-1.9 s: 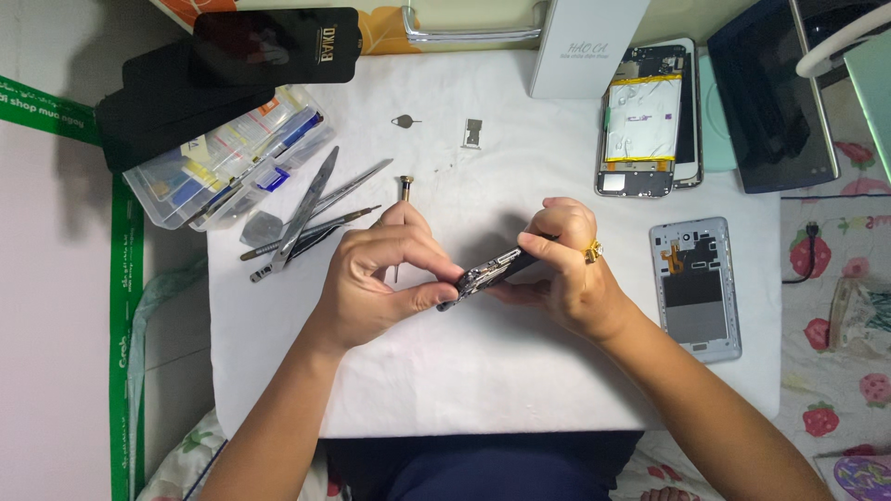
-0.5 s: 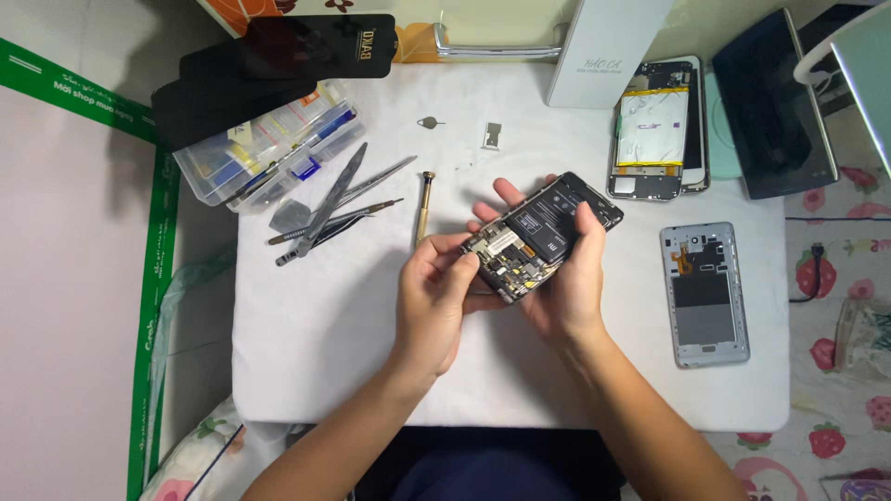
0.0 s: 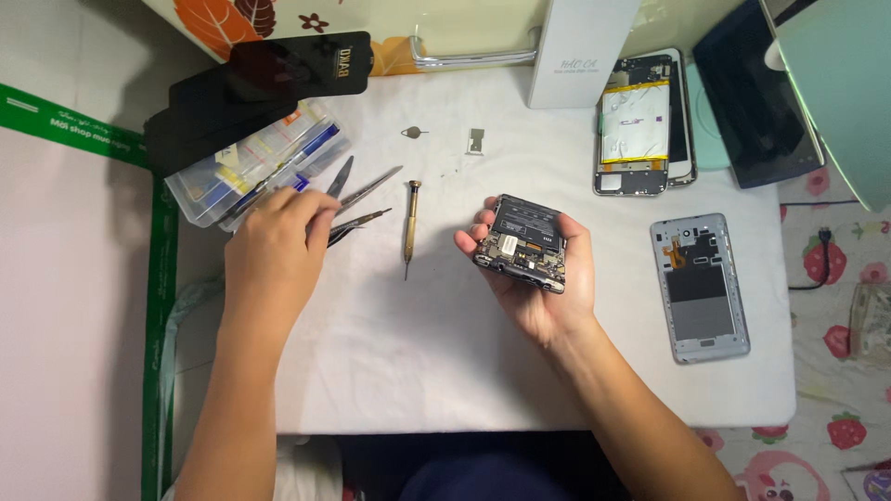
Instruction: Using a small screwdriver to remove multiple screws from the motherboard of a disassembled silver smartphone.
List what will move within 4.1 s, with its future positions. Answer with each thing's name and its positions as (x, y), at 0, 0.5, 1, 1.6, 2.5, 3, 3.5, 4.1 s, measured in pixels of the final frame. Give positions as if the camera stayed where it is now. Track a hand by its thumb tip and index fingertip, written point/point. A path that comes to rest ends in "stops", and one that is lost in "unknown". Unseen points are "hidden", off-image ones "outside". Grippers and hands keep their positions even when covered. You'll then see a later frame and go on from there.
ribbed silver precision tool with brass ends: (337, 230) (334, 231) (326, 223) (411, 238) (304, 246) (390, 292) (390, 308) (434, 361)
left hand: (329, 215)/(330, 210) (330, 233)/(326, 227) (341, 222)/(329, 218) (389, 243)/(377, 227) (345, 249)/(332, 239) (463, 283)/(445, 272) (451, 300)/(448, 290) (446, 330)/(475, 321)
right hand: (558, 216)/(489, 199) (551, 217)/(477, 210) (546, 219)/(477, 213) (545, 220)/(478, 213) (542, 220)/(477, 214) (544, 221)/(479, 217) (540, 218)/(476, 216) (541, 210)/(491, 214)

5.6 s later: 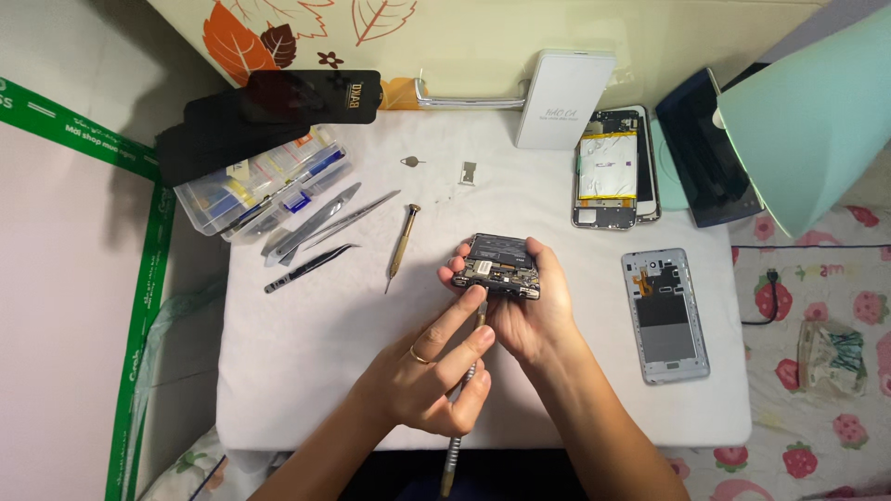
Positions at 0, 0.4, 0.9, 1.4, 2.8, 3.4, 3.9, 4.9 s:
opened smartphone with exposed motherboard and black battery: (498, 266) (517, 257) (499, 264) (520, 255) (515, 270) (509, 270) (502, 266) (513, 247)
ribbed silver precision tool with brass ends: (465, 390) (413, 379) (459, 384) (364, 356) (395, 355) (401, 349) (471, 394) (373, 359)
left hand: (468, 364)/(477, 376) (444, 341)/(461, 349) (458, 354)/(480, 335) (406, 346)/(396, 337) (440, 336)/(443, 331) (449, 331)/(446, 325) (482, 377)/(496, 365) (418, 350)/(397, 346)
right hand: (520, 240)/(470, 245) (549, 225)/(503, 219) (524, 239)/(473, 246) (551, 237)/(482, 226) (558, 237)/(511, 243) (551, 233)/(498, 245) (536, 233)/(477, 232) (542, 226)/(485, 194)

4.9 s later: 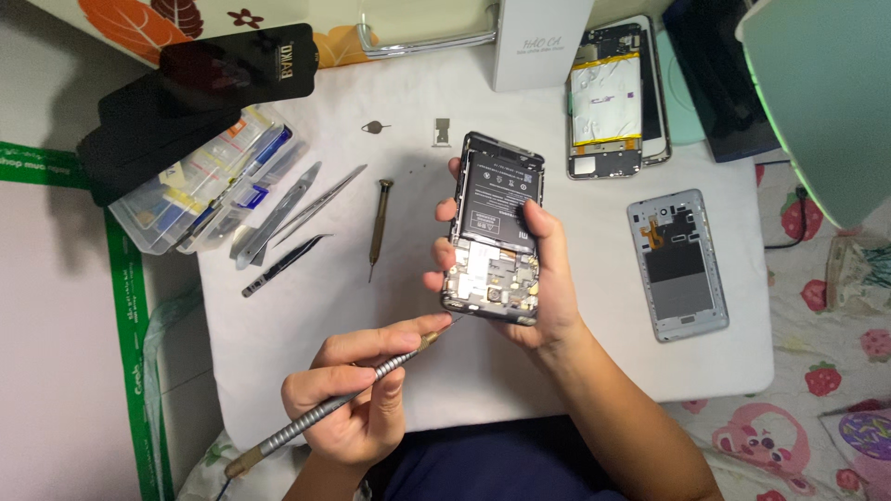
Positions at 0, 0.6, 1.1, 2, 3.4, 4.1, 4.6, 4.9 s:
opened smartphone with exposed motherboard and black battery: (494, 228) (495, 222) (519, 201) (488, 237) (483, 238) stops
ribbed silver precision tool with brass ends: (336, 401) (311, 406) (323, 266) (334, 370) (352, 327) (393, 384) (346, 323) (351, 340)
left hand: (388, 380)/(362, 380) (372, 377)/(338, 373) (335, 290)/(333, 274) (389, 332)/(374, 343) (407, 312)/(401, 300) (434, 342)/(433, 325) (413, 313)/(405, 300) (415, 322)/(408, 311)
right hand: (524, 203)/(457, 166) (521, 206)/(463, 165) (560, 181)/(497, 158) (514, 203)/(447, 209) (503, 207)/(448, 214) (498, 217)/(436, 211) (496, 212)/(448, 219) (501, 212)/(450, 212)

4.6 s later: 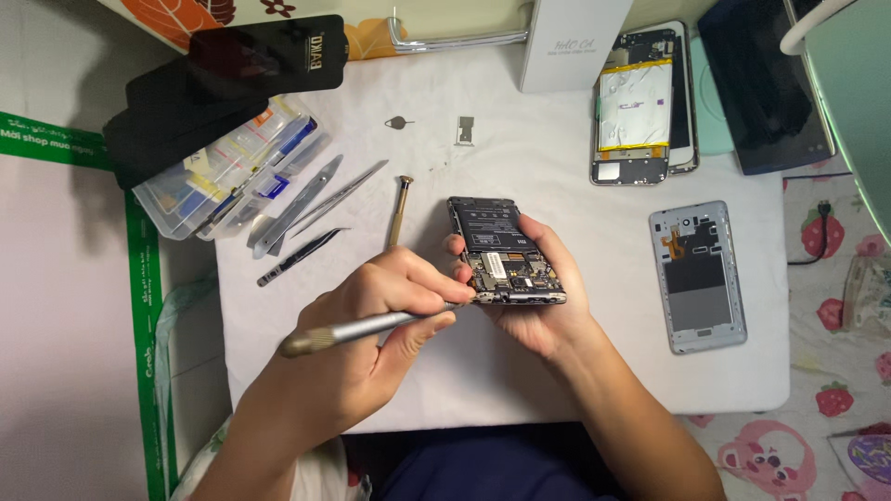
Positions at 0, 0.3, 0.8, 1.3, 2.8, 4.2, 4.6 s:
ribbed silver precision tool with brass ends: (373, 324) (377, 342) (417, 396) (374, 378) (451, 390) (452, 388) (466, 376)
left hand: (440, 318)/(433, 305) (441, 327)/(437, 317) (445, 360)/(461, 331) (431, 342)/(408, 348) (466, 359)/(484, 327) (467, 353)/(473, 327) (467, 351)/(480, 325)
right hand: (520, 217)/(471, 223) (525, 218)/(473, 216) (527, 223)/(470, 217) (535, 216)/(479, 220) (545, 216)/(487, 212) (541, 214)/(482, 214) (537, 214)/(476, 218)

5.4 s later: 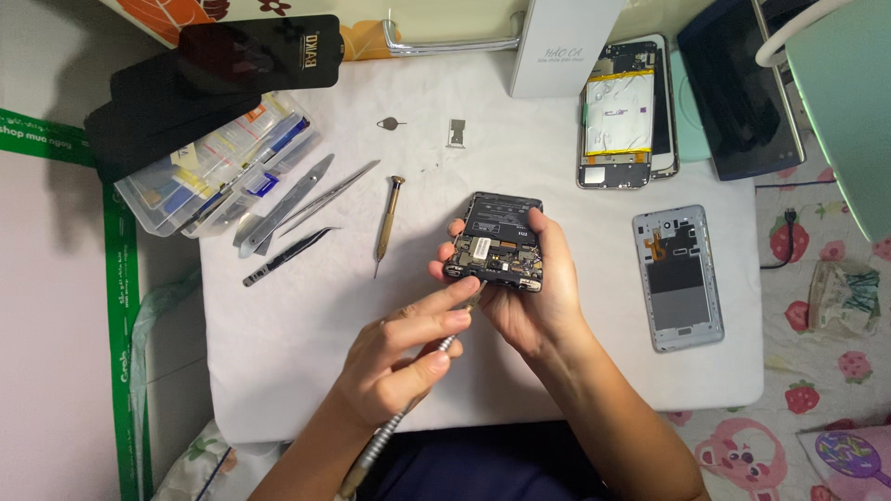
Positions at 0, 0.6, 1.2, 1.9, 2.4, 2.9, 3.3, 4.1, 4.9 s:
ribbed silver precision tool with brass ends: (411, 397) (389, 347) (426, 332) (454, 390) (404, 273) (384, 290) (406, 262) (406, 362) (341, 323)
left hand: (447, 353)/(464, 321) (453, 328)/(442, 314) (474, 327)/(470, 305) (461, 354)/(489, 324) (466, 292)/(449, 279) (452, 300)/(434, 288) (469, 289)/(474, 273) (460, 332)/(454, 325) (414, 315)/(387, 302)
right hand: (527, 213)/(469, 218) (501, 218)/(449, 233) (515, 211)/(461, 221) (520, 209)/(463, 223) (523, 206)/(469, 213) (524, 205)/(467, 217) (525, 205)/(469, 216) (522, 202)/(459, 226) (526, 194)/(456, 206)

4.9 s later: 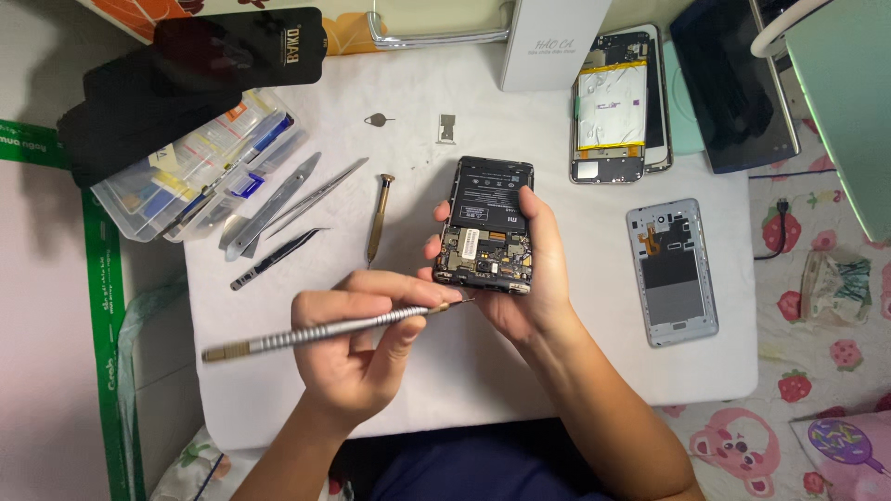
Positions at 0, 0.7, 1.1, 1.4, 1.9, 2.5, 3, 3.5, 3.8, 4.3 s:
opened smartphone with exposed motherboard and black battery: (487, 224) (480, 238) (475, 243) (476, 248) (497, 233) (488, 239) stops
ribbed silver precision tool with brass ends: (331, 330) (340, 360) (353, 371) (385, 377) (417, 348) (450, 395) (455, 395) (456, 392) (444, 397) (377, 353)
left hand: (407, 319)/(379, 307) (423, 338)/(405, 336) (429, 346)/(402, 336) (452, 346)/(431, 335) (456, 325)/(463, 312) (447, 364)/(469, 329) (450, 361)/(475, 333) (455, 364)/(479, 333) (445, 356)/(468, 331) (438, 334)/(425, 328)
right hand: (519, 191)/(449, 204) (504, 203)/(443, 210) (495, 209)/(434, 215) (494, 213)/(433, 224) (528, 203)/(468, 210) (521, 209)/(465, 213) (512, 210)/(454, 221) (499, 210)/(437, 224) (503, 206)/(444, 218) (512, 203)/(451, 213)

